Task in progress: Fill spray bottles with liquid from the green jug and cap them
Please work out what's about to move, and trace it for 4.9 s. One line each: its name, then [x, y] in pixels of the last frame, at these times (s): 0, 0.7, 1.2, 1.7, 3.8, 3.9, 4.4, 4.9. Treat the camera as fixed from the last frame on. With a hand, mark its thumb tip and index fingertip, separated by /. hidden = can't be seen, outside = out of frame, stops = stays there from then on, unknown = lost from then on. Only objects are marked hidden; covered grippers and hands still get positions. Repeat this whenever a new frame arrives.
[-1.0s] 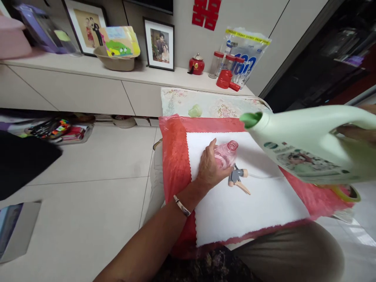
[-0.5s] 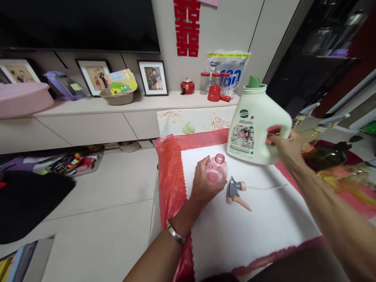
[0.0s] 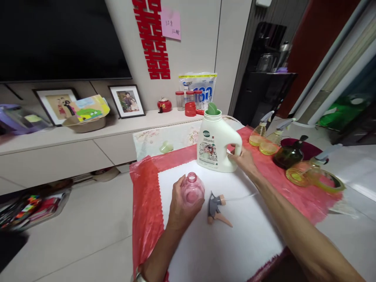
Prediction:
pink translucent bottle: [193, 191] [192, 193] [195, 194] [205, 204] [206, 206] [206, 206] [211, 214] [211, 213]
grey and peach spray head: [215, 207] [215, 207] [221, 202] hidden [214, 190] stops
right hand: [228, 151]/[232, 149] [226, 203]/[219, 204] [228, 198]/[224, 197] unknown

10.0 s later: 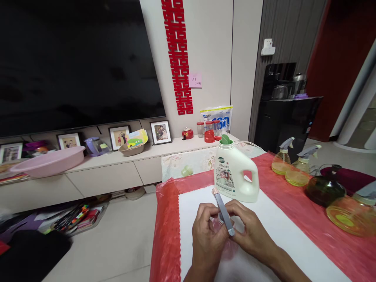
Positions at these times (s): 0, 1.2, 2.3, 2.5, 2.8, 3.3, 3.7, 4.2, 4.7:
pink translucent bottle: [229, 244] [228, 243] [227, 241] [227, 236] [228, 235] [225, 232] [223, 232] [228, 237] [230, 238]
right hand: [226, 224]/[223, 220] [223, 220]/[221, 216] [236, 221]/[223, 201] [243, 211]/[230, 197] [240, 207]/[241, 218] [236, 223]/[238, 228] [226, 234]/[235, 243] [232, 215]/[223, 210] [227, 217]/[224, 215]

